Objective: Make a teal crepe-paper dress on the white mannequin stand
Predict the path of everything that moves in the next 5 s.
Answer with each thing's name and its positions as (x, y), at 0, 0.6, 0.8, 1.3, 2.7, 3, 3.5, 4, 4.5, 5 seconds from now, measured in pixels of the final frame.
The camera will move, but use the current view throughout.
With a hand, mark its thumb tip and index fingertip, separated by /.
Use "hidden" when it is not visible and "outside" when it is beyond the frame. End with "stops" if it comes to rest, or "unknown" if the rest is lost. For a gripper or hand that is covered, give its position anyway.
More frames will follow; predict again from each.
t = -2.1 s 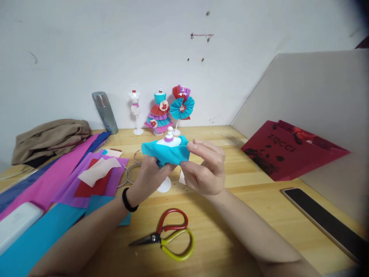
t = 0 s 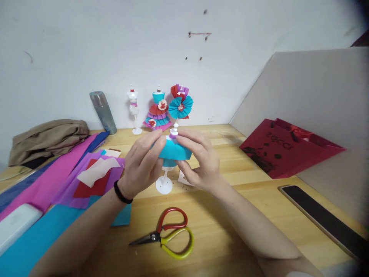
teal crepe-paper sheet: (172, 152) (174, 155) (176, 154) (175, 152) (175, 159) (173, 167) (170, 169) (170, 165) (168, 165) (169, 169)
left hand: (159, 155)/(170, 139) (157, 159)/(171, 150) (158, 160)/(169, 154) (157, 159)/(165, 157) (155, 148)/(150, 148) (155, 165)/(160, 135) (155, 155)/(161, 146) (152, 147)/(159, 138) (151, 147)/(157, 138) (152, 147)/(147, 160)
right hand: (177, 159)/(173, 138) (184, 161)/(179, 142) (187, 159)/(182, 142) (188, 154)/(185, 140) (195, 145)/(198, 146) (194, 149)/(192, 151) (190, 150)/(190, 154) (194, 145)/(193, 143) (194, 150)/(193, 147) (192, 150)/(196, 157)

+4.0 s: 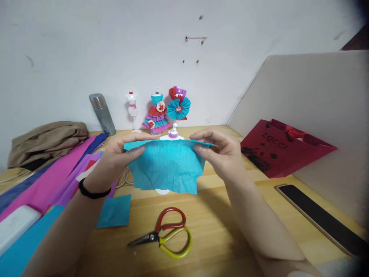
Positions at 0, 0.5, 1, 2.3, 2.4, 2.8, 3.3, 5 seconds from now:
teal crepe-paper sheet: (167, 165) (165, 165) (166, 168) (123, 141) (113, 127) (101, 119) (103, 117) (143, 140)
white mannequin stand with purple collar: (172, 136) (172, 136) (172, 136) (172, 136) (172, 136) (172, 136) (179, 131) (185, 126)
red and yellow handled scissors: (163, 235) (163, 235) (163, 235) (163, 235) (163, 235) (163, 235) (163, 235) (158, 225)
left hand: (149, 147)/(156, 139) (149, 148)/(154, 138) (149, 148)/(145, 160) (119, 138)/(116, 128) (112, 125)/(111, 111) (103, 116)/(109, 117) (107, 118)/(107, 119) (136, 137)/(138, 132)
right hand: (190, 145)/(190, 143) (190, 150)/(190, 147) (188, 150)/(193, 157) (173, 218)/(184, 217) unknown

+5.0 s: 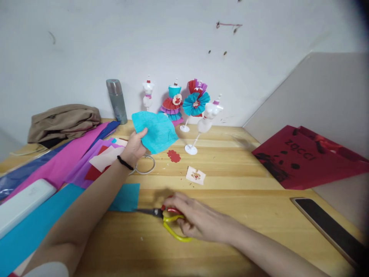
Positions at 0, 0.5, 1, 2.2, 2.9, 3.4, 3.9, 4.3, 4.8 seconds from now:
teal crepe-paper sheet: (156, 131) (146, 126) (155, 132) (155, 133) (160, 135) (162, 136) (163, 136) (166, 137) (167, 139)
red and yellow handled scissors: (166, 215) (183, 170) (179, 168) (180, 168) (181, 168) (182, 168) (183, 169) (184, 167) (186, 165)
left hand: (149, 127)/(151, 122) (142, 121)/(145, 116) (151, 125)/(154, 122) (151, 127)/(154, 124) (156, 129)/(161, 126) (158, 130)/(164, 128) (160, 131)/(164, 131) (167, 132)/(167, 133) (167, 132)/(169, 130)
right hand: (178, 221)/(162, 208) (186, 172)/(174, 168) (173, 166)/(169, 167) (177, 165)/(169, 166) (180, 166)/(168, 165) (181, 165)/(168, 168) (181, 166)/(168, 171) (184, 162)/(171, 172) (185, 162)/(176, 174)

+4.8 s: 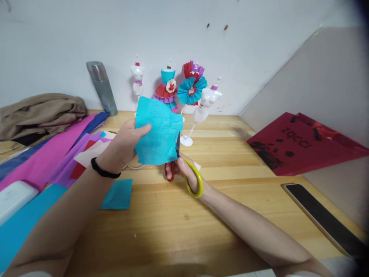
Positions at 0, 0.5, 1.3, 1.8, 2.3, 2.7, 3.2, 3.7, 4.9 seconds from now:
teal crepe-paper sheet: (158, 132) (157, 132) (157, 132) (157, 133) (156, 132) (154, 132) (162, 138) stops
red and yellow handled scissors: (180, 160) (181, 161) (181, 161) (183, 163) (182, 164) (182, 163) (187, 160) stops
left hand: (158, 124)/(160, 121) (157, 124)/(159, 120) (156, 123)/(158, 119) (161, 123)/(159, 120) (157, 123)/(158, 122) (157, 122)/(158, 123) (168, 131)/(168, 128) (169, 131)/(170, 126) (166, 129)/(168, 126)
right hand: (178, 157)/(169, 169) (177, 159)/(170, 170) (177, 156)/(174, 170) (176, 156)/(173, 168) (177, 160)/(171, 170) (182, 160)/(167, 167) (186, 155)/(173, 167) (189, 152)/(175, 165) (186, 153)/(176, 168)

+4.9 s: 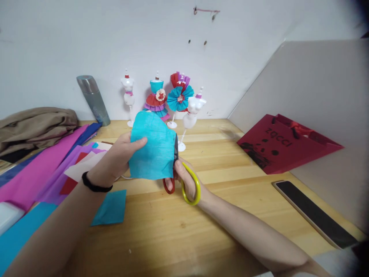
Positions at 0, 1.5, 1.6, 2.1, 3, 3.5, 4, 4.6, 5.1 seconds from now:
teal crepe-paper sheet: (153, 147) (155, 155) (155, 155) (153, 154) (144, 155) (111, 126) (126, 137) (111, 128) hidden
white mannequin stand with purple collar: (191, 115) (191, 115) (191, 115) (191, 115) (191, 115) (191, 115) (191, 115) (194, 114) (155, 153)
red and yellow handled scissors: (178, 165) (180, 165) (181, 166) (180, 167) (179, 168) (152, 223) (156, 229) stops
thin teal crepe-paper strip: hidden hidden hidden hidden (173, 156) (134, 204) (126, 232) stops
left hand: (156, 139)/(158, 135) (162, 150)/(164, 145) (162, 149)/(165, 145) (158, 149)/(162, 147) (147, 150)/(148, 149) (111, 127)/(115, 120) (126, 135)/(128, 134) (116, 129)/(112, 130) unknown
right hand: (176, 160)/(168, 176) (179, 156)/(172, 177) (178, 156)/(172, 177) (179, 159)/(171, 176) (177, 161)/(167, 173) (155, 228)/(152, 217) (155, 196)/(161, 202) (180, 136)/(179, 140) (149, 174)/(154, 180)

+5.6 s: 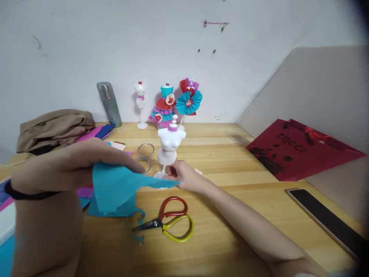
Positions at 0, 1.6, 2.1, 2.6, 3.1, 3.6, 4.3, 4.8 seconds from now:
teal crepe-paper sheet: hidden (122, 166) (111, 165) (100, 164) (113, 168) (142, 198) (157, 206) (131, 190)
white mannequin stand with purple collar: (168, 151) (175, 146) (175, 146) (175, 148) (172, 147) (174, 145) (173, 152) (173, 152)
thin white tape roll: (142, 165) (142, 165) (142, 165) (142, 167) (137, 156) (166, 192) (174, 191) (206, 153)
right hand: (164, 179)/(171, 177) (169, 151)/(166, 145) (172, 149)/(171, 143) (171, 153)/(168, 148) (169, 151)/(166, 145) (164, 158)/(163, 146) (183, 181)/(189, 186) (212, 150)/(216, 161)

